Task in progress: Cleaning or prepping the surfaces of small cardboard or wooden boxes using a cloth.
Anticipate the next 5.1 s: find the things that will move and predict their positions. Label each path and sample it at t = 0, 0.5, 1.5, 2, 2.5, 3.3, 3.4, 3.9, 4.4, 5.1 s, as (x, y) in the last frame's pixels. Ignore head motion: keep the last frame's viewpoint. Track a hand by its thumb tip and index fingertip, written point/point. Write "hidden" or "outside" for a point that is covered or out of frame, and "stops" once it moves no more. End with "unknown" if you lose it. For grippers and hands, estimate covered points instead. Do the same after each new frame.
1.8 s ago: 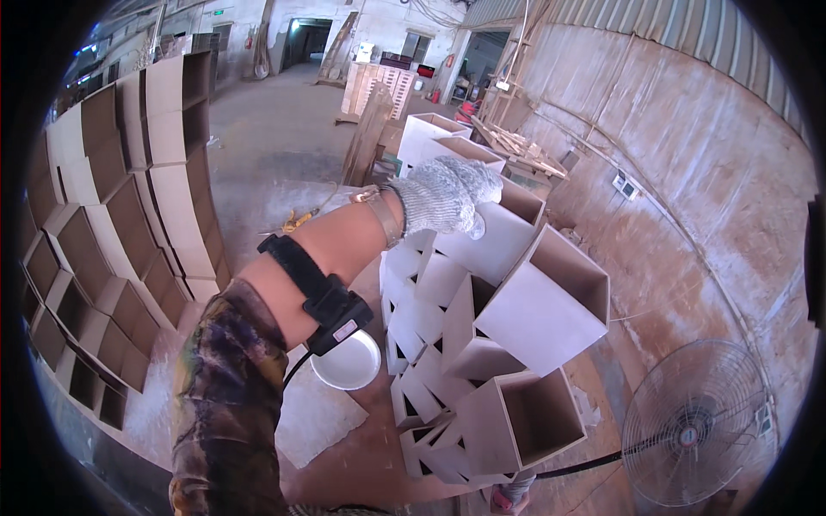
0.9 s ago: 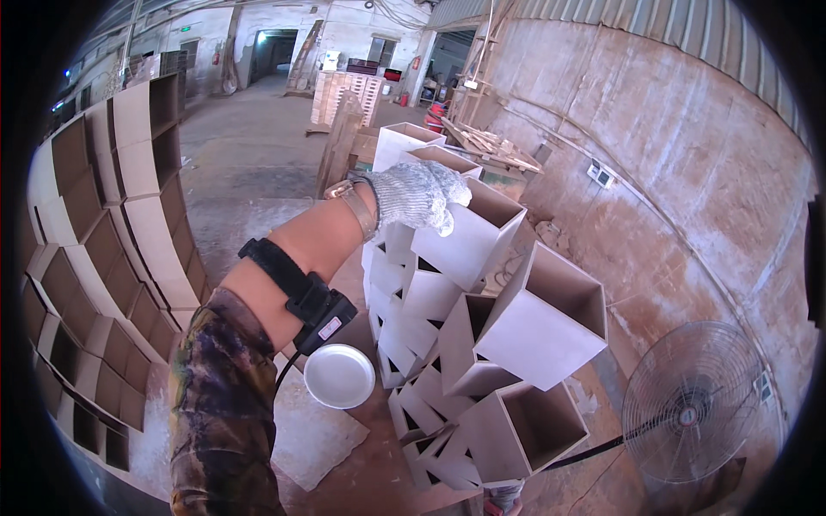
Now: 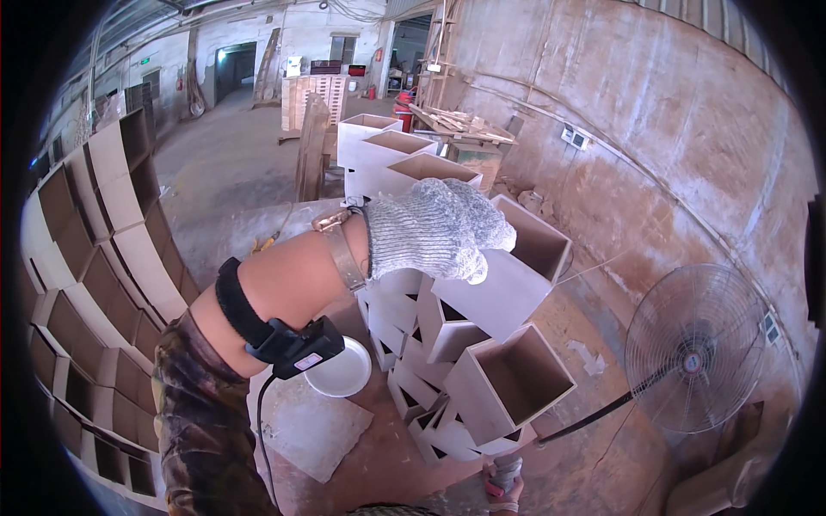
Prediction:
gray cloth: (503, 472) (494, 476) (534, 328) (616, 267) (568, 462) (576, 392) (578, 396) (576, 400) (549, 430) (524, 450)
white open wooden box: (506, 268) (480, 256) (485, 256) (484, 259) (480, 253) stops
left hand: (479, 263)/(499, 242) (456, 254)/(468, 237) (480, 252)/(487, 238) (484, 256)/(496, 245) (387, 366)/(390, 340) (480, 427)/(456, 367) (486, 430)/(463, 371) (489, 432)/(462, 376) (362, 436)/(344, 413) (434, 437)/(426, 409)
right hand: (518, 468)/(505, 458) (512, 474)/(500, 461) (552, 343)/(545, 319) (597, 290)/(622, 261) (588, 459)/(575, 445) (556, 386)/(566, 366) (559, 385)/(567, 368) (566, 392)/(563, 377) (534, 427)/(543, 413) (532, 446)/(522, 435)

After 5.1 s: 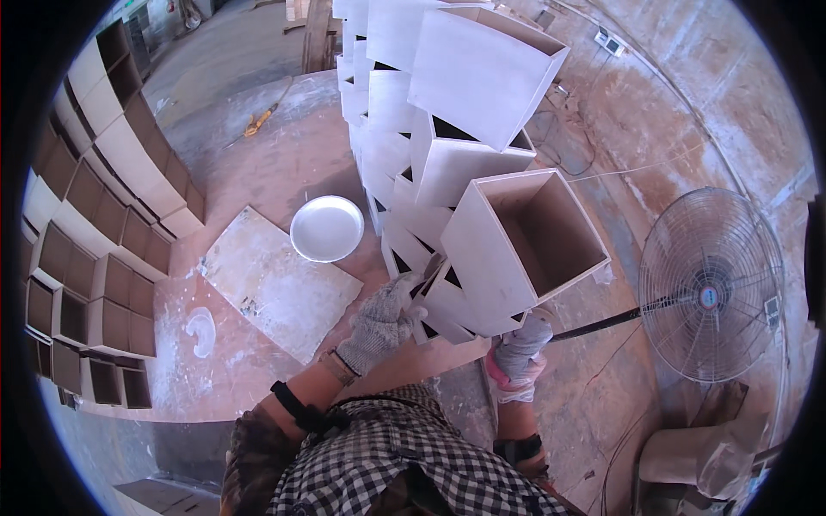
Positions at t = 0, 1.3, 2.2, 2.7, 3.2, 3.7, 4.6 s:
gray cloth: (524, 342) (517, 350) (518, 352) (517, 352) (518, 361) (461, 393) (302, 342)
left hand: (423, 311)/(416, 275) (427, 315)/(418, 278) (431, 320)/(427, 281) (427, 320)/(424, 280) (317, 322)/(305, 298) (270, 358)/(257, 343) (115, 379)/(105, 371)
right hand: (534, 338)/(523, 322) (515, 344)/(514, 322) (528, 343)/(520, 321) (506, 342)/(502, 324) (528, 358)/(518, 339) (463, 375)/(445, 370) (295, 333)/(297, 340)

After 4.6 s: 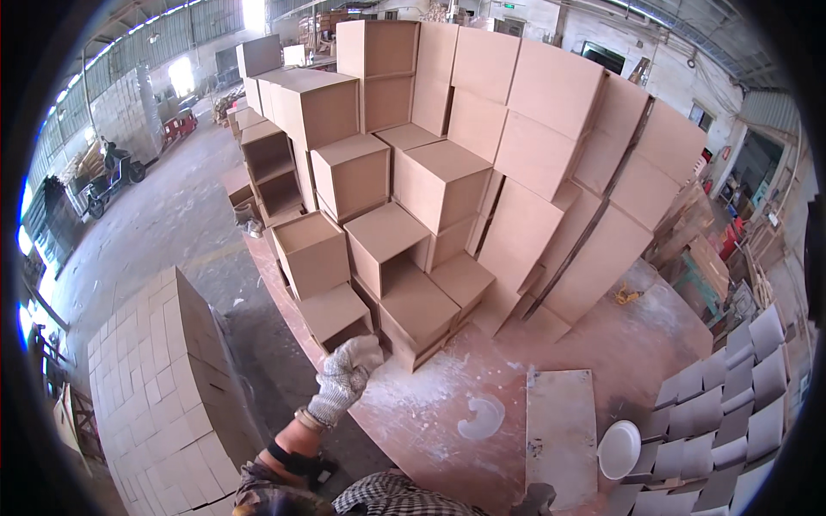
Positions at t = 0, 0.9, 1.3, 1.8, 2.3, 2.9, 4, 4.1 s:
gray cloth: (536, 498) (548, 493) (550, 497) outside outside (583, 509) (604, 470) (607, 471)
brown open wooden box: (555, 88) (555, 88) (555, 88) (580, 102) (603, 332) (550, 472) stops
left hand: (376, 362)/(370, 337) (388, 238)/(367, 201) (508, 98)/(473, 76) (588, 102)/(555, 92) (554, 326)/(565, 322) (546, 447)/(547, 451) (533, 448)/(536, 449) (533, 448)/(536, 449)
right hand: (541, 491)/(531, 492) (551, 486)/(544, 487) (539, 502)/(543, 493) outside/(547, 511) outside/(559, 509) (594, 508)/(589, 498) (606, 459)/(609, 458) (608, 459)/(610, 458)

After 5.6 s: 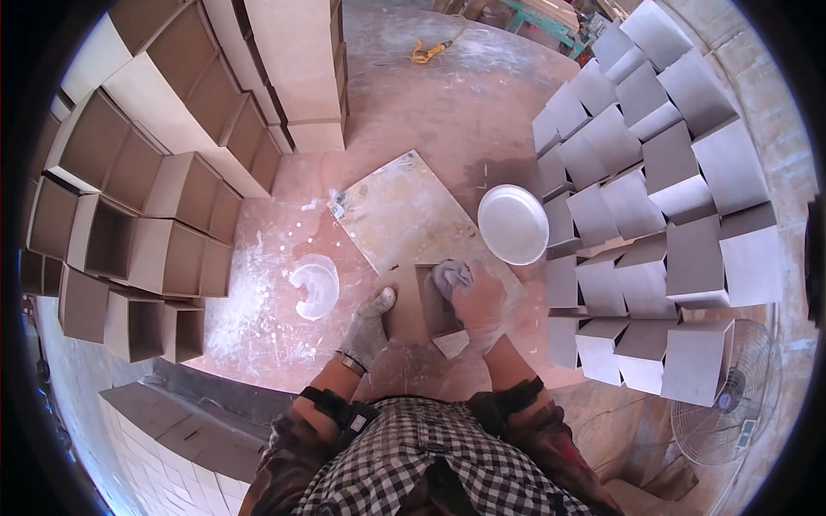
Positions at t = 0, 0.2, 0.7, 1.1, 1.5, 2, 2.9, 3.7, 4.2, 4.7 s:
gray cloth: (450, 276) (463, 298) (461, 299) (456, 293) (439, 296) (438, 341) (464, 326) (452, 329) (450, 336) (491, 296)
right hand: (453, 287)/(460, 271) (465, 297)/(475, 284) (463, 291)/(470, 283) (457, 282)/(459, 271) (436, 292)/(433, 276) (437, 344)/(424, 327) (460, 331)/(449, 320) (450, 334)/(437, 319) (455, 341)/(441, 328) (486, 299)/(480, 283)

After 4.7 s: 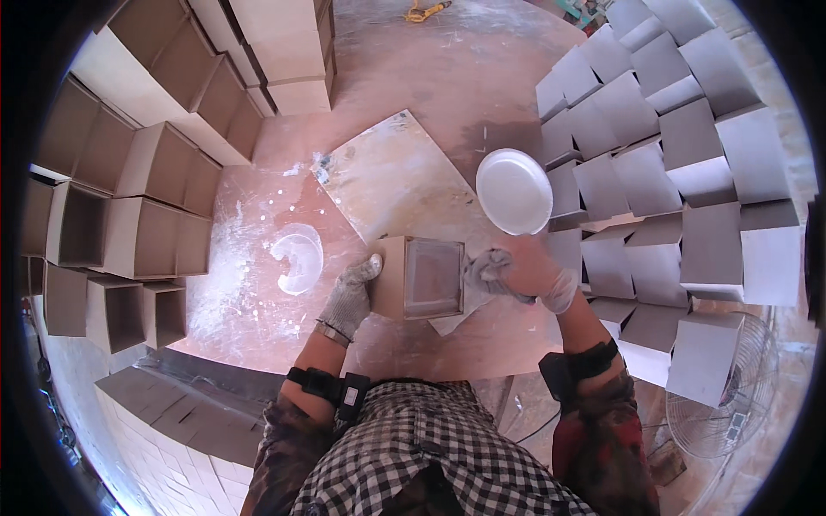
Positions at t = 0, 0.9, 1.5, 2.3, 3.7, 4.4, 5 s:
gray cloth: (490, 271) (455, 315) (463, 282) (454, 257) (425, 256) (421, 273) (412, 296)
right hand: (485, 273)/(480, 255) (461, 300)/(454, 291) (466, 289)/(467, 267) (447, 260)/(460, 247) (426, 261)/(428, 247) (420, 285)/(415, 263) (418, 304)/(405, 283)

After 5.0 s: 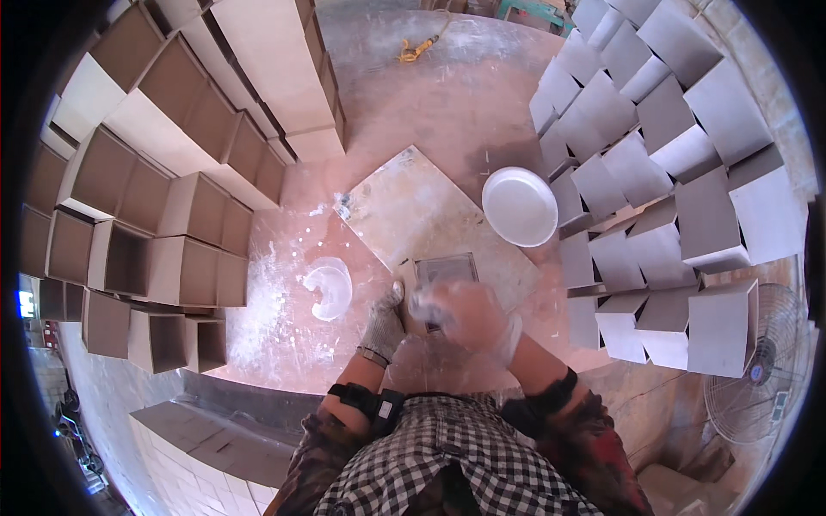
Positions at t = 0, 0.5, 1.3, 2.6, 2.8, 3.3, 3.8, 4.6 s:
gray cloth: (430, 310) (502, 291) (490, 272) (496, 273) (462, 244) (465, 262) (473, 329) (490, 347)
brown open wooden box: (436, 293) (437, 294) (434, 296) (429, 277) stops
left hand: (398, 285)/(414, 278) (394, 285)/(410, 276) (394, 287)/(408, 274) (430, 321)/(438, 301) (426, 318)/(432, 301) (423, 318)/(429, 306) (424, 316)/(427, 310) (413, 324)/(427, 300)
right hand: (437, 317)/(422, 298) (498, 297)/(499, 272) (486, 273)/(490, 258) (491, 265)/(496, 246) (466, 248)/(463, 231) (468, 260)/(470, 255) (466, 318)/(471, 313) (482, 341)/(482, 330)

